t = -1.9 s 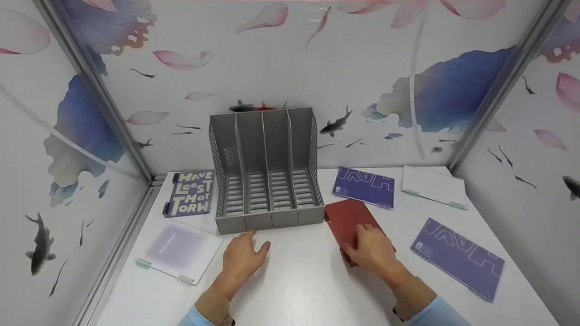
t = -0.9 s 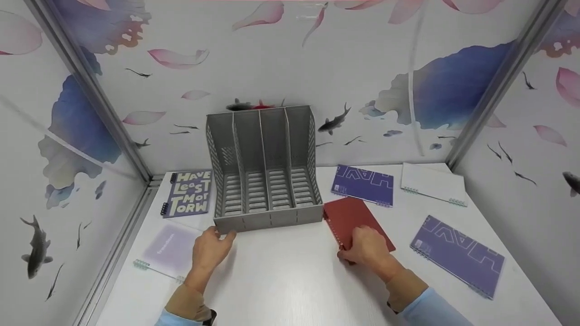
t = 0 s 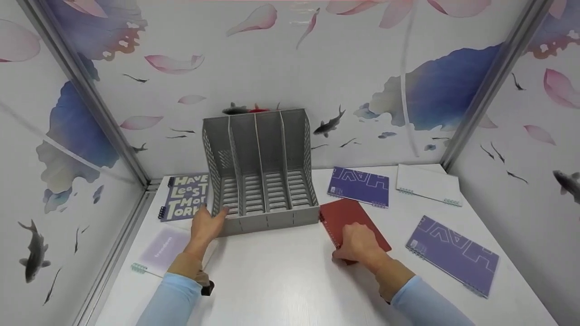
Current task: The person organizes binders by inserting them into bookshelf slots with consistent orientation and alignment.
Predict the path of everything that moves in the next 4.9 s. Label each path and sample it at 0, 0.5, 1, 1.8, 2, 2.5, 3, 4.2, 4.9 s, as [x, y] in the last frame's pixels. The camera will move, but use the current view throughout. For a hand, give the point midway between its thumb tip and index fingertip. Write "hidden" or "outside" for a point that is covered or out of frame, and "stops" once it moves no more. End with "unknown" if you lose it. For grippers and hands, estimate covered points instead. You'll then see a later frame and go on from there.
red spiral notebook: [353, 226] [354, 226] [356, 227] [352, 218] [356, 217] [360, 211] [360, 212] [343, 166] [328, 160]
right hand: [342, 250] [343, 245] [340, 234] [347, 228] [351, 226] [359, 216] [367, 208] [359, 187] [336, 184]

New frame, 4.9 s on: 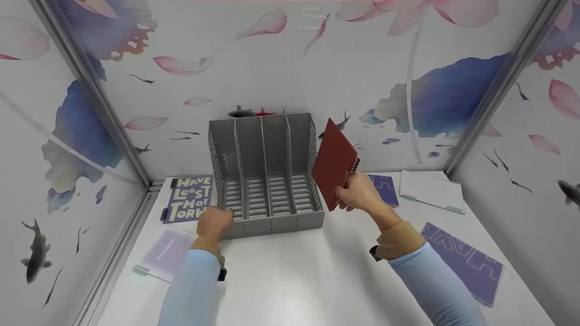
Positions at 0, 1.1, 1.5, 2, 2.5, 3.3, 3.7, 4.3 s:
red spiral notebook: [334, 165] [317, 164] [314, 165] [314, 167] [311, 165] stops
right hand: [342, 190] [321, 187] [319, 189] [319, 188] [318, 185] [314, 183] [318, 187] [336, 194]

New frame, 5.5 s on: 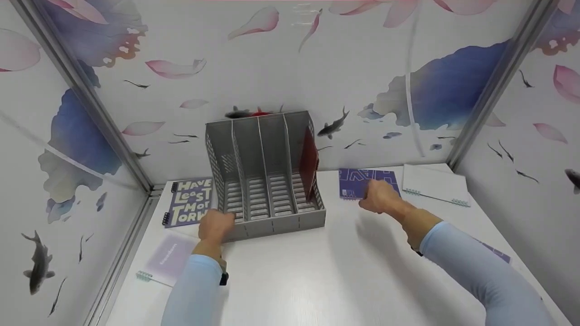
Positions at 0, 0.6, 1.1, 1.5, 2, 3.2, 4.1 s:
large light purple spiral notebook: [494, 253] [494, 253] [494, 253] [494, 253] [460, 247] [454, 238] [435, 212]
right hand: [367, 205] [396, 218] [416, 235] [426, 253] [428, 248] [437, 233] [446, 217]

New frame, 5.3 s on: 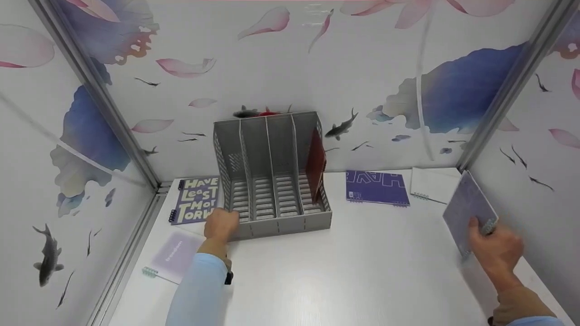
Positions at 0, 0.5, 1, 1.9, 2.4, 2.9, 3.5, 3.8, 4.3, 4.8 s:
large light purple spiral notebook: [469, 215] [469, 212] [460, 206] [425, 186] [391, 180] [366, 176] [335, 177] [332, 173] [323, 166] [315, 166]
right hand: [481, 232] [470, 241] [462, 235] [427, 201] [393, 194] [369, 193] [341, 194] [335, 189] [329, 184] [321, 193]

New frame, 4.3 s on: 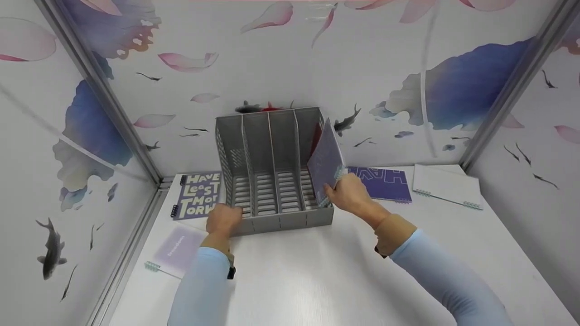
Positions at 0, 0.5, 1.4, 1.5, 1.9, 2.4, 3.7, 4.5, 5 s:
right hand: [331, 180] [323, 189] [319, 196] [319, 197] [325, 191] [326, 184] [325, 186] [352, 181] [382, 192]

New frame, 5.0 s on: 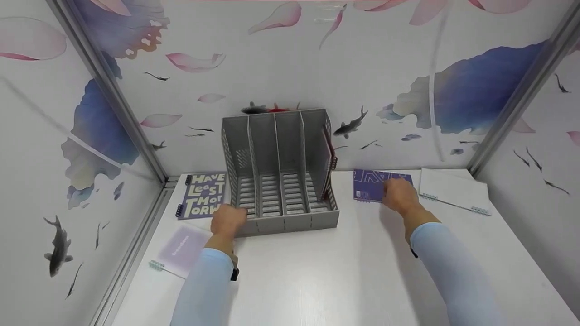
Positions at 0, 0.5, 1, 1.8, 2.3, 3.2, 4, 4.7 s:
small dark purple spiral notebook: [382, 186] [382, 186] [381, 190] [380, 194] [380, 196] [379, 200] [382, 195] [382, 192]
right hand: [388, 196] [406, 202] [403, 209] [401, 211] [401, 206] [394, 210] [402, 209] [412, 205]

